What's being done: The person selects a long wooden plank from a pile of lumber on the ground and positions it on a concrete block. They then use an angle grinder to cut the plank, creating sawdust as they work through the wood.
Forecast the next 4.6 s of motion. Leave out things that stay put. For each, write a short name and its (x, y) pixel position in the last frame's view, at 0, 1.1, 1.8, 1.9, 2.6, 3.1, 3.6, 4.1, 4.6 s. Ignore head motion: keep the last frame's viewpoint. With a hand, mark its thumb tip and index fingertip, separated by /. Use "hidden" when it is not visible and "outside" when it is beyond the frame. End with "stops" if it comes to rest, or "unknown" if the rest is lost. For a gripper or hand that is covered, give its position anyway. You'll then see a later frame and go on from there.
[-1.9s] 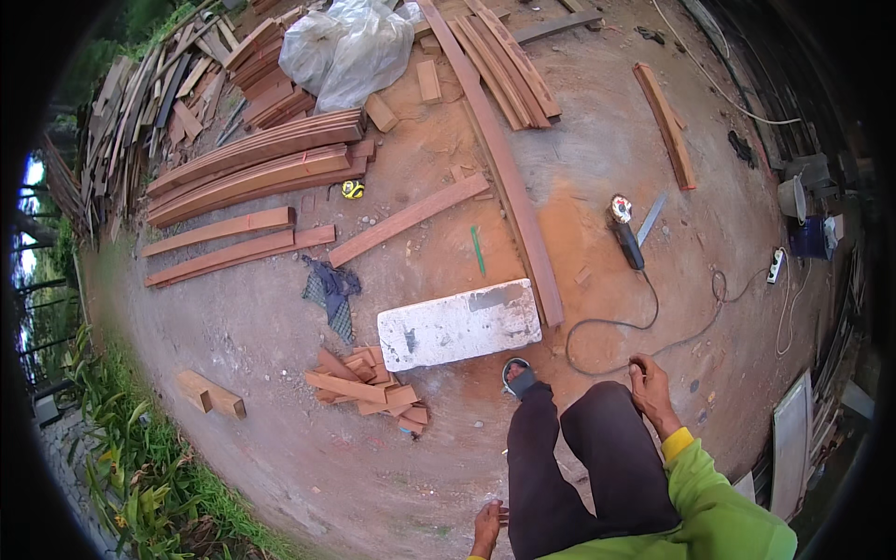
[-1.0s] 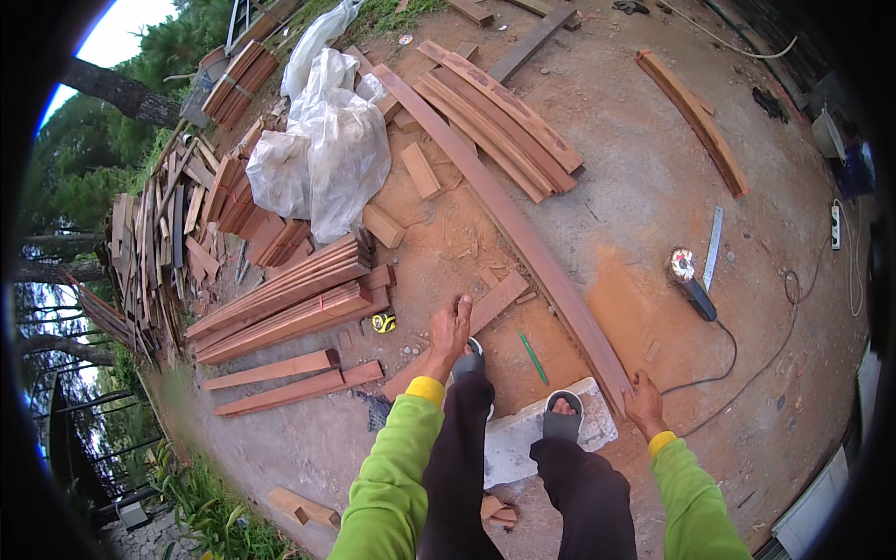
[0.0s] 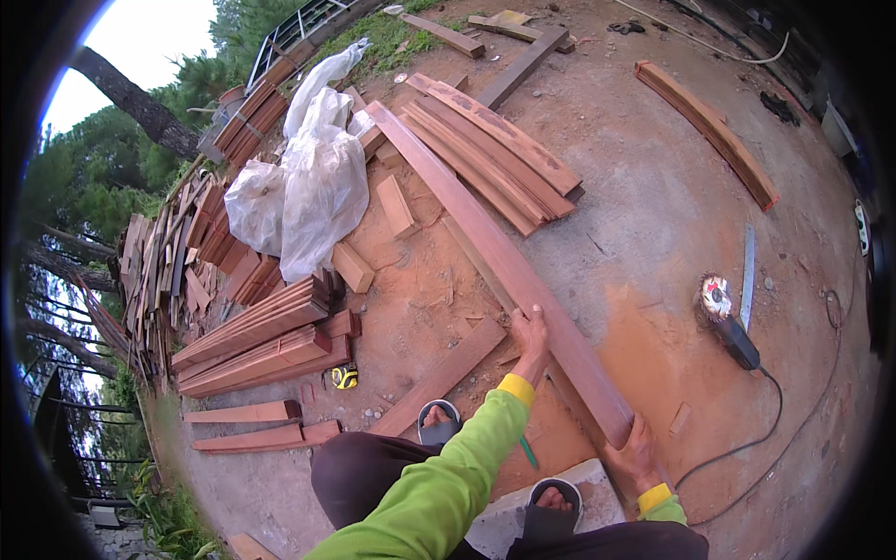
long reddish wooden plank: (507, 263) (480, 254) (492, 246) (490, 253) (532, 330) (532, 322) (521, 305) (528, 302) (518, 320)
left hand: (536, 303)/(531, 305) (529, 294)/(492, 293) (547, 293)/(504, 296) (543, 293)/(502, 297) (527, 284)/(507, 291) (540, 289)/(518, 294) (525, 298)/(515, 306) (532, 302)/(521, 313) (517, 298)/(509, 308)
right hand: (608, 442)/(636, 411) (567, 408)/(592, 376) (572, 405)/(596, 374) (571, 406)/(595, 373) (620, 493)/(649, 465) (617, 498)/(646, 473) (620, 497)/(649, 469) (624, 504)/(652, 474) (667, 490)/(670, 488)

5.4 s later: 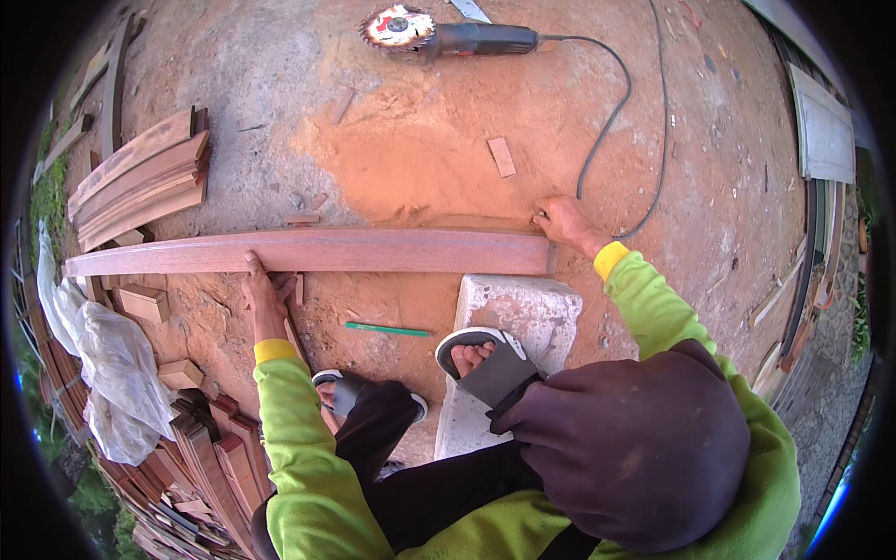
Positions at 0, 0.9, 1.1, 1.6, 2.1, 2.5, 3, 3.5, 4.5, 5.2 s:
long reddish wooden plank: (291, 251) (287, 249) (288, 253) (266, 245) (241, 251) (222, 253) (222, 250) (216, 249) stops
left hand: (249, 250)/(264, 259) (255, 251)/(268, 258) (257, 256)/(270, 260) (265, 247)/(278, 252) (264, 249)/(278, 254) (266, 248)/(280, 252) (270, 244)/(279, 248) (270, 242)/(281, 245) stops
right hand: (533, 219)/(543, 212) (572, 189)/(576, 178) (576, 200)/(585, 197) (638, 193)/(641, 193) (452, 238)/(436, 202) (452, 267)/(427, 215) (452, 263)/(428, 215) (457, 267)/(434, 212) (461, 259)/(438, 213) (461, 254)/(441, 210)

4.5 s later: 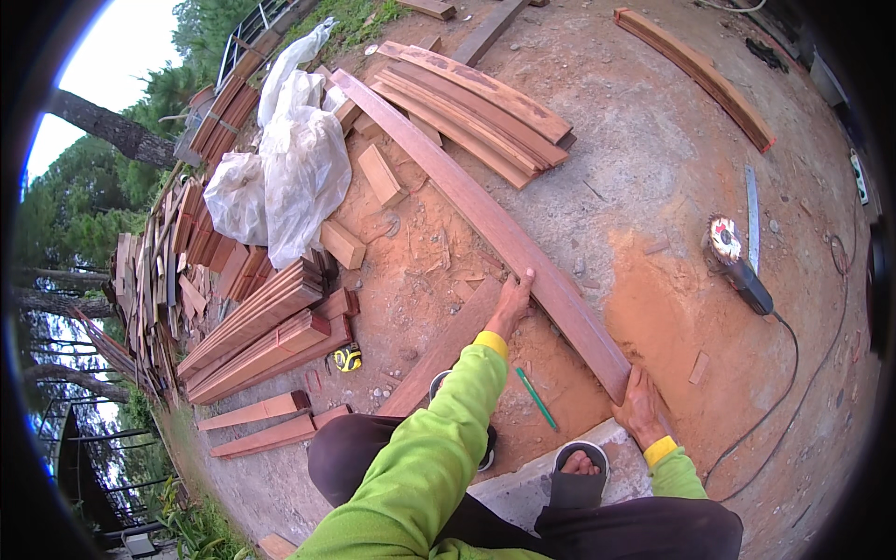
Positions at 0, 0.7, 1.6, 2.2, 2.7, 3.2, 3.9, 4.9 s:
long reddish wooden plank: (493, 224) (495, 221) (544, 266) (550, 270) (538, 252) (527, 236) (515, 227) (528, 230)
dusty brown shorter plank: hidden (520, 287) (573, 273) (579, 274) (568, 261) (557, 246) (545, 233) (558, 300)
left hand: (531, 267)/(529, 272) (534, 265)/(533, 271) (531, 255)/(532, 261) (536, 252)/(537, 261) (540, 254)/(541, 268) (550, 257)/(547, 270) (542, 256)/(509, 238) (532, 265)/(523, 248)
right hand: (616, 403)/(636, 364) (620, 401)/(639, 364) (625, 398)/(647, 358) (631, 400)/(655, 360) (637, 407)/(664, 372) (641, 411)/(670, 379) (643, 413)/(674, 381) (648, 406)/(673, 377)

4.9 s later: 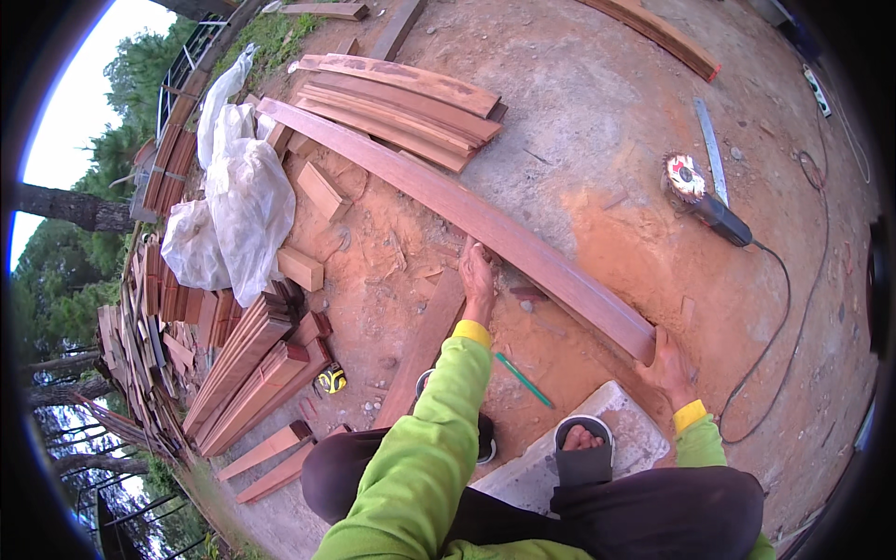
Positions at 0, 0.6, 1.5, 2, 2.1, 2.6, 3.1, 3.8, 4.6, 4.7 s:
long reddish wooden plank: (473, 213) (495, 216) (507, 249) (521, 247) (528, 239) (547, 233) (545, 237) (508, 255) (465, 229) (461, 230)
dusty brown shorter plank: (521, 276) (547, 298) stops
left hand: (486, 247)/(475, 231) (498, 265)/(490, 225) (500, 284)/(492, 246) (491, 244)/(493, 244) (500, 226)/(509, 228) (491, 202)/(504, 203) (486, 205)/(499, 204) (477, 236)/(488, 237) (503, 260)/(513, 263) (503, 262)/(513, 265)
right hand: (640, 363)/(659, 329) (656, 353)/(675, 311) (637, 373)/(662, 335) (643, 368)/(668, 331) (655, 352)/(679, 317) (516, 330)/(525, 290) (583, 344)/(594, 304) (715, 366)/(714, 354) (655, 399)/(674, 359) (655, 399)/(674, 359)

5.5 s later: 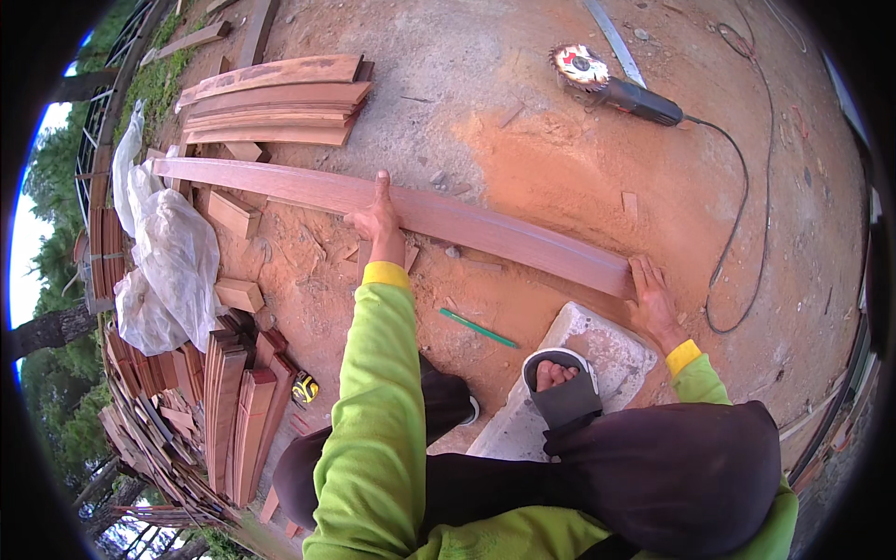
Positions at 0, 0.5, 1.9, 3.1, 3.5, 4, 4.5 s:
long reddish wooden plank: (392, 206) (404, 212) (417, 216) (379, 196) (354, 184) (348, 199) (356, 201)
left hand: (385, 175)/(355, 218) (386, 178)/(355, 210) (378, 201)/(358, 212) (400, 200)/(362, 218) (374, 174)/(337, 213) (373, 181)/(343, 211) (358, 201)/(336, 201)
right hand: (631, 303)/(635, 260) (631, 299)/(630, 263) (632, 299)/(646, 255) (610, 289)/(608, 234) stops

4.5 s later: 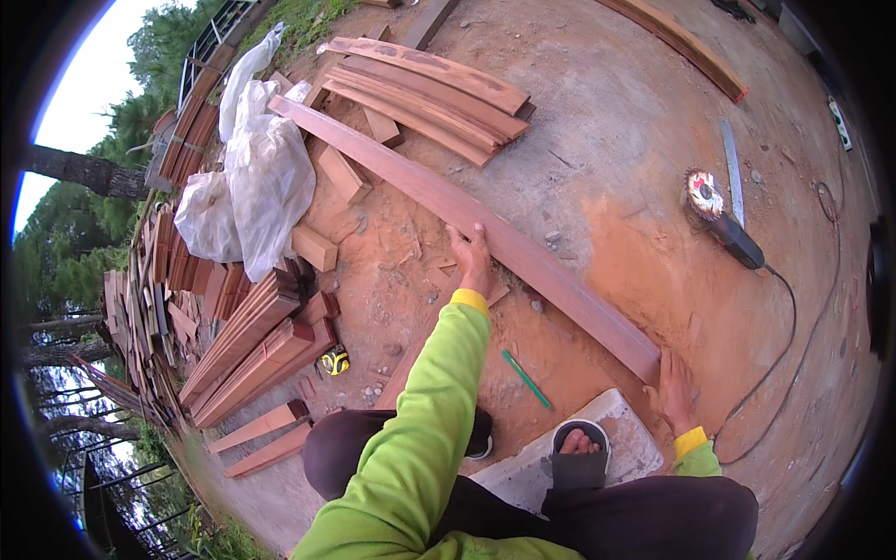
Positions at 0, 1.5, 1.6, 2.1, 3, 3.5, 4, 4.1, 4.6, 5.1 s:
left hand: (480, 222)/(459, 212) (482, 222)/(459, 207) (482, 222)/(457, 209) (481, 222)/(462, 213) (319, 145)/(311, 122) (321, 478)/(334, 444) outside outside unknown
right hand: (650, 391)/(668, 349) (650, 388)/(669, 352) (650, 388)/(668, 353) (646, 388)/(665, 351) (706, 487)/(659, 471) outside unknown

